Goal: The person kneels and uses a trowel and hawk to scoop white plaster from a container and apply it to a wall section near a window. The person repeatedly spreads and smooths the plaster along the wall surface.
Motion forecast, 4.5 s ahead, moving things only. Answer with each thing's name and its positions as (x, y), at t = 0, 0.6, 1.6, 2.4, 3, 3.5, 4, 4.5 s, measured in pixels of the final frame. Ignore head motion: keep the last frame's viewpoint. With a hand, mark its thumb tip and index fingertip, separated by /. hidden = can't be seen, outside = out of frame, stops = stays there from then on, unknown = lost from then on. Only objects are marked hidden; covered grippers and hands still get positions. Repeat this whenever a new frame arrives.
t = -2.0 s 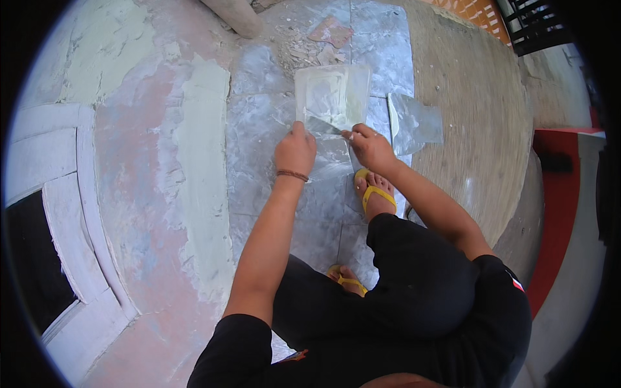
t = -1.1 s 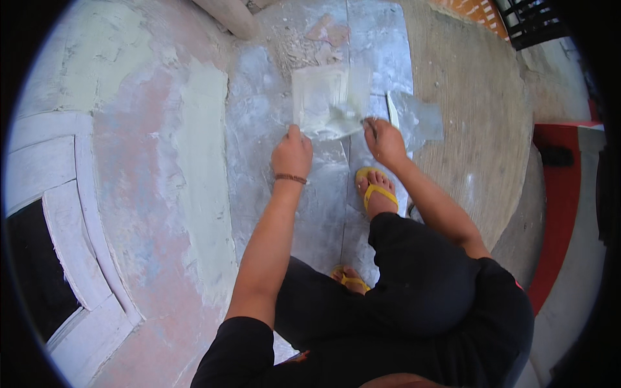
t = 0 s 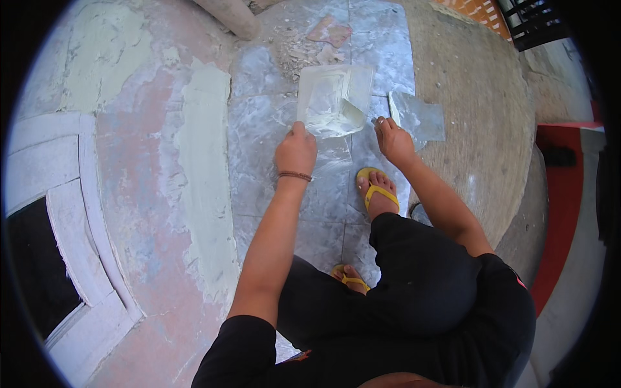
square translucent plastic plaster container: (334, 100) (334, 99) (331, 98) (323, 88) (298, 67) stops
small putty knife with handle: (363, 116) (349, 130) (358, 133) (333, 122) (355, 100) (340, 79) (333, 73) (326, 70)
narrow rectangular metal plate: (332, 158) (335, 162) (330, 161) (317, 159) (277, 137) (307, 109) (306, 103) (290, 93)
left hand: (307, 135)/(299, 131) (317, 137)/(311, 133) (306, 133)/(298, 129) (306, 131)/(299, 126) (253, 112)/(269, 124) (281, 93)/(288, 96) (283, 83)/(288, 88) (270, 74)/(281, 78)
right hand: (378, 132)/(380, 124) (359, 139)/(357, 147) (369, 140)/(365, 148) (345, 129)/(342, 135) (369, 117)/(360, 119) (366, 101)/(351, 101) (352, 108)/(344, 93) (364, 94)/(352, 78)

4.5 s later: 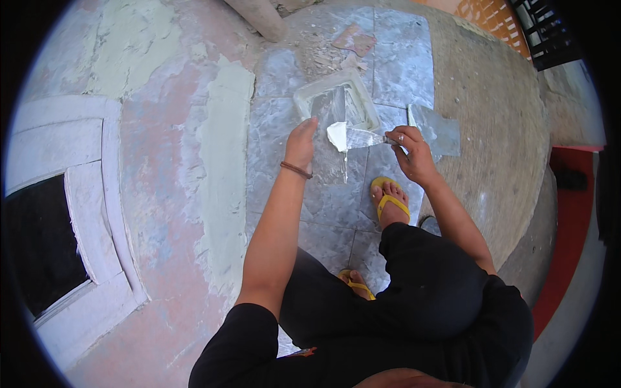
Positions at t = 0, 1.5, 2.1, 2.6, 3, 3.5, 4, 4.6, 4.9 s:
small putty knife with handle: (372, 139) (328, 83) hidden hidden hidden hidden hidden hidden hidden
narrow rectangular metal plate: (329, 138) (278, 162) outside outside hidden hidden hidden hidden hidden
wide tapered metal scraper sheet: (434, 133) (467, 116) (253, 17) outside outside hidden hidden hidden hidden
left hand: (312, 118)/(321, 119) (243, 158)/(263, 154) outside outside unknown
right hand: (397, 148)/(389, 134) (479, 132)/(469, 127) outside/(376, 43) outside outside outside outside unknown

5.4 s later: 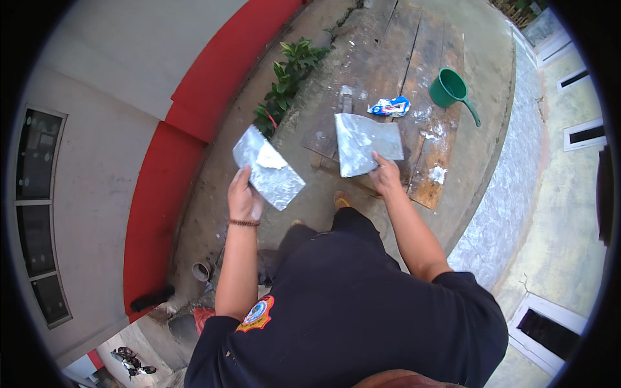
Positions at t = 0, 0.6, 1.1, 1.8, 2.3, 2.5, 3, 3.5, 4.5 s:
narrow rectangular metal plate: (269, 168) (285, 166) (315, 128) (320, 124) (310, 135) (301, 141) (274, 176) (272, 195) (270, 220)
wide tapered metal scraper sheet: (367, 143) (366, 133) (366, 133) (366, 133) (366, 133) (366, 133) (366, 133) (364, 156) (245, 131)
blue and white plastic pouch: (389, 107) (388, 97) (383, 82) (354, 98) (392, 128) (394, 134) (416, 103) (411, 108) hidden
left hand: (247, 166)/(256, 158) (262, 168)/(267, 160) (293, 125)/(299, 121) (296, 118)/(305, 117) (287, 135)/(293, 124) (275, 142)/(284, 130) (249, 184)/(256, 172) unknown
right hand: (373, 151)/(371, 147) (388, 105)/(381, 94) (379, 84)/(375, 69) (368, 98)/(359, 92) (364, 134)/(372, 131) (367, 133)/(370, 132) (382, 119)/(383, 105) (388, 140)/(383, 130) (258, 104)/(251, 108)

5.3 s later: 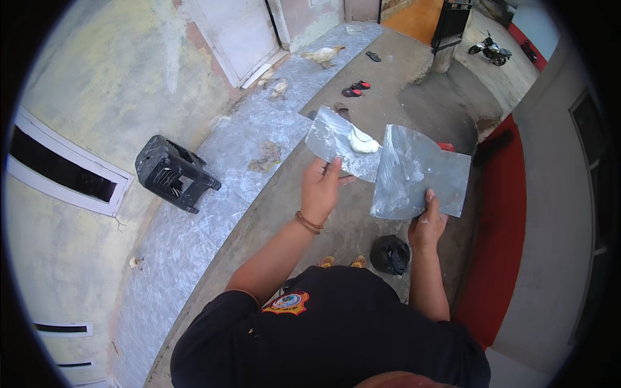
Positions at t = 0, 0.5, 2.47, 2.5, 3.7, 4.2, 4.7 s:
narrow rectangular metal plate: (343, 145) (335, 91) (289, 70) (284, 67) (215, 52) (212, 9) (211, 1)
wide tapered metal scraper sheet: (420, 177) (380, 93) (396, 72) (390, 72) (220, 36) outside outside
left hand: (339, 156)/(344, 148) (327, 127)/(334, 92) (271, 71)/(278, 70) (268, 70)/(275, 69) (209, 43)/(216, 41) (205, 12)/(208, 12) (207, 5)/(207, 5)
right hand: (430, 188)/(436, 177) (385, 113)/(380, 104) (401, 93)/(400, 86) (401, 88)/(401, 83) (232, 38)/(227, 33) (263, 3)/(268, 2) outside

